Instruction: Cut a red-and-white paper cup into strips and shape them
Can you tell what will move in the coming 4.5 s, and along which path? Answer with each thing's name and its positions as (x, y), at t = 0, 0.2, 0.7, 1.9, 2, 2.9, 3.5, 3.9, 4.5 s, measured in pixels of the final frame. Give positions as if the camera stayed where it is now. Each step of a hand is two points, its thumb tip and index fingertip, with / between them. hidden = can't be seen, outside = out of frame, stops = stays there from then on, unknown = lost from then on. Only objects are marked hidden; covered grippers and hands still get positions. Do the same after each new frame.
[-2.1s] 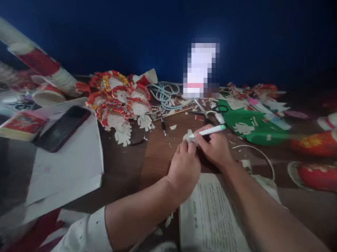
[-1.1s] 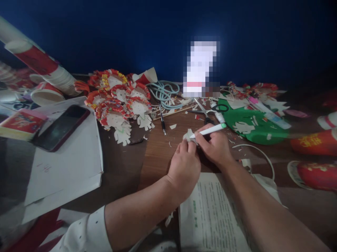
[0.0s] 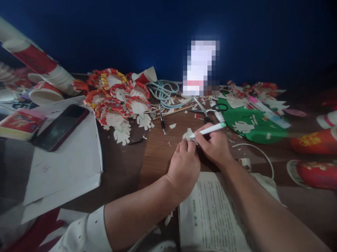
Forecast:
white marker with green end: (209, 130) (209, 130) (219, 128) (212, 128) stops
right hand: (196, 132)/(198, 134) (196, 132)/(198, 134) (206, 126)/(207, 129) (200, 128)/(201, 130) (200, 128)/(201, 130) (199, 129)/(200, 131) stops

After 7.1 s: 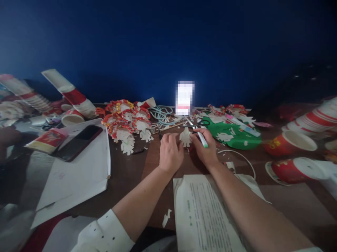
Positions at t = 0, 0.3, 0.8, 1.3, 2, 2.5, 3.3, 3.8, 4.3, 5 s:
left hand: (181, 143)/(179, 136) (183, 138)/(182, 143) stops
right hand: (192, 135)/(194, 131) (193, 135)/(194, 131) (193, 136)/(193, 130) (198, 132)/(196, 125) (196, 134)/(195, 129) (190, 138)/(190, 137) (188, 139)/(189, 138) (188, 140)/(188, 139) (188, 140)/(189, 139) (190, 139)/(191, 138)

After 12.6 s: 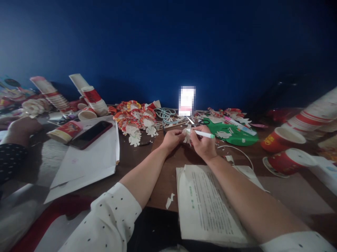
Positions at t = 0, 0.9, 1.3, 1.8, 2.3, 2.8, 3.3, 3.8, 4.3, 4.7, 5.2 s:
small white paper cutout: (187, 134) (187, 134) (185, 130) (184, 130) (186, 131) (186, 131) (186, 131) (179, 128) (183, 129) stops
white marker with green end: (203, 134) (201, 133) (203, 129) (193, 134) (188, 141) stops
left hand: (190, 132)/(186, 136) (190, 133)/(189, 134) (186, 131)/(184, 133) (184, 129)/(183, 131) (185, 130)/(185, 132) (185, 130)/(185, 133) (185, 130)/(184, 132) (178, 128)/(177, 129) (182, 129)/(182, 130) stops
right hand: (191, 130)/(192, 130) (191, 130)/(192, 131) (198, 128)/(197, 124) (196, 137)/(191, 129) (190, 130)/(190, 133) (189, 131)/(190, 133) (190, 131)/(189, 134) (199, 127)/(197, 127) (189, 131)/(188, 134) (188, 133)/(189, 138) (188, 133)/(189, 138)

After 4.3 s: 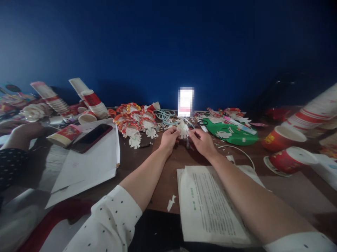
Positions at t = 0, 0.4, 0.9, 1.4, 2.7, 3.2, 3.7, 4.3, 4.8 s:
left hand: (182, 130)/(181, 130) (183, 130)/(183, 132) (183, 131)/(183, 132) (182, 130)/(183, 131) (186, 134)/(186, 130) (189, 136)/(189, 133) (186, 132)/(184, 133) (182, 131)/(181, 132) (178, 129)/(177, 130)

